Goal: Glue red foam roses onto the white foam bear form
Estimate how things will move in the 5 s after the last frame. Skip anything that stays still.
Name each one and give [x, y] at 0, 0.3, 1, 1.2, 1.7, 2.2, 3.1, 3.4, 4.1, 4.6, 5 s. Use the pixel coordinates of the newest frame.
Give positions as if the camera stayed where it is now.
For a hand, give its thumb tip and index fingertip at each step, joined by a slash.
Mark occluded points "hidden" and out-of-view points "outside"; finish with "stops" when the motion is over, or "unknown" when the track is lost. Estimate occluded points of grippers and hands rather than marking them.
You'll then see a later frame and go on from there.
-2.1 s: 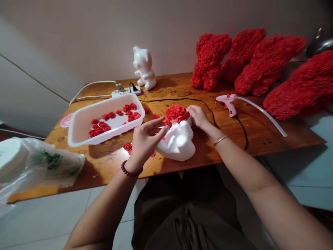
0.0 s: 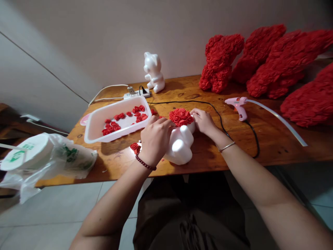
white foam bear with red roses on its face: [180, 138] [179, 138] [176, 138] [177, 139] [176, 142] stops
left hand: [174, 127]/[173, 130] [172, 127]/[173, 131] [172, 125]/[173, 124] [173, 125]/[173, 126] [175, 130]/[173, 103] unknown
right hand: [193, 114]/[189, 117] [192, 114]/[188, 118] [192, 115]/[188, 118] [191, 115]/[188, 118] [188, 116]/[185, 119] [187, 117]/[185, 119] [183, 126]/[180, 125] [180, 128]/[180, 127] [179, 123]/[179, 124] [181, 129]/[180, 126] [180, 127]/[180, 127]

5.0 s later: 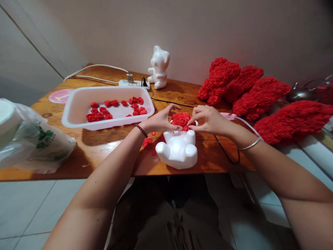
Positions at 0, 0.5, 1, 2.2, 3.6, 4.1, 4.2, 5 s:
right hand: [189, 127]/[188, 128] [188, 126]/[187, 126] [186, 127]/[186, 126] [187, 129]/[193, 115] [191, 125]/[193, 123] [192, 123]/[192, 122] [191, 124]/[191, 122] [189, 122]/[189, 123]

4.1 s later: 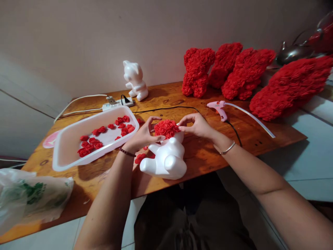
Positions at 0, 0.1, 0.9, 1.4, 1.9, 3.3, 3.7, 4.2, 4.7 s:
left hand: [167, 138]/[162, 121] [167, 138]/[162, 121] [166, 139]/[162, 124] [166, 139]/[162, 124] [164, 140]/[160, 126] [163, 122]/[168, 119] [181, 131]/[183, 131] [178, 129]/[187, 127] [179, 136]/[184, 136]
right hand: [176, 130]/[177, 127] [176, 131]/[177, 128] [174, 130]/[174, 130] [172, 127]/[172, 127] [169, 124]/[168, 128] [173, 121]/[171, 124] [176, 121]/[172, 121] [175, 123]/[173, 122] [174, 127]/[171, 124]

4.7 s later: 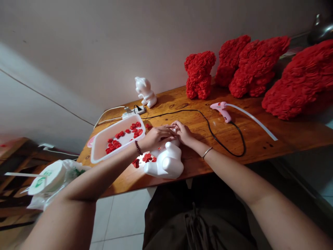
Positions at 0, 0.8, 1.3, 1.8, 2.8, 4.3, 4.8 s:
white foam bear with red roses on its face: [169, 156] [172, 157] [178, 151] [178, 128] [181, 123] [162, 125] [162, 125]
red rose-covered bear: [199, 75] [199, 75] [199, 75] [199, 75] [199, 75] [196, 77] [193, 78]
left hand: [174, 139]/[179, 139] [171, 132]/[183, 133] [139, 120]/[158, 117] [162, 131]/[163, 124] [174, 139]/[173, 136] [148, 122]/[139, 118] [151, 128]/[141, 122]
right hand: [174, 130]/[172, 128] [171, 128]/[171, 126] [171, 126]/[176, 122] [198, 105]/[202, 103] [173, 121]/[172, 103] [201, 56]/[217, 39] [185, 66]/[197, 60]

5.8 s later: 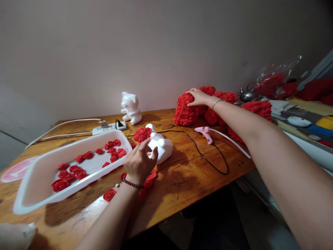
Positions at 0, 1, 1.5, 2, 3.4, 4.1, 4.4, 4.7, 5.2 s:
red rose-covered bear: [186, 110] [203, 98] [209, 141] [201, 148] [201, 145] [217, 158] [215, 153] [214, 152] [217, 154]
pink hot glue gun: [204, 133] [204, 133] hidden hidden [215, 125] [245, 163] [244, 174] [237, 174] [239, 161]
left hand: [153, 147]/[149, 138] [103, 140]/[105, 138] unknown
right hand: [188, 107]/[185, 94] [206, 87]/[203, 68] [210, 120]/[197, 107] [198, 130]/[187, 114] [212, 128]/[211, 129] [226, 164]/[231, 167] [227, 172]/[227, 173] [219, 172]/[221, 169] [225, 159]/[226, 160]

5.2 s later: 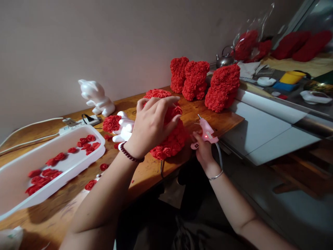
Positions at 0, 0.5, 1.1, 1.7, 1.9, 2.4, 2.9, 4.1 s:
red rose-covered bear: [166, 128] [178, 130] [170, 122] [170, 110] [176, 111] stops
pink hot glue gun: [206, 131] [209, 132] [203, 128] [199, 118] [203, 121] [213, 152] [203, 158] [201, 157]
small red foam rose: hidden hidden [141, 119] [146, 109] [142, 110] [175, 142] [172, 144] [174, 146]
left hand: [180, 119]/[178, 102] [166, 104]/[156, 86] [139, 116]/[138, 119] [144, 108]/[141, 108] [139, 108]/[135, 108] [175, 141]/[174, 139] [171, 142]/[174, 142] [174, 146]/[172, 148]
right hand: [193, 132]/[197, 133] [196, 135]/[199, 135] [190, 133]/[189, 125] [188, 122]/[190, 119] [191, 125]/[194, 123] [201, 154]/[204, 156] [193, 159]/[205, 164] [193, 159]/[206, 164]

